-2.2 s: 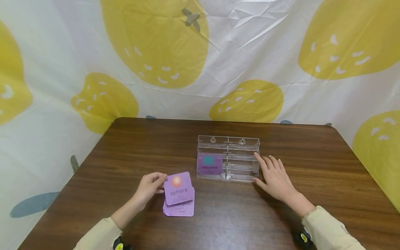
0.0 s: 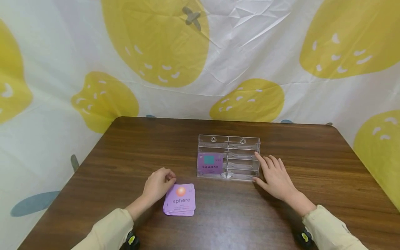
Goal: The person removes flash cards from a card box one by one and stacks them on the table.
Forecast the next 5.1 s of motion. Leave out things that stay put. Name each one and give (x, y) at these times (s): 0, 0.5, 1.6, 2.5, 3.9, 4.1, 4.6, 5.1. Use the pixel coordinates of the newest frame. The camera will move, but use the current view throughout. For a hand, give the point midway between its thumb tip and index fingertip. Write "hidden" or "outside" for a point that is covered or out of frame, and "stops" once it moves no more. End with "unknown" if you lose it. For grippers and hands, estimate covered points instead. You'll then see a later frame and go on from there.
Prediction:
purple square flash card: (210, 164) (210, 164) (210, 164) (212, 161) (197, 165) (192, 170) (181, 184) (181, 192)
left hand: (179, 176) (188, 164) (206, 157) (207, 152) (191, 155) (187, 158) (178, 169) (178, 177)

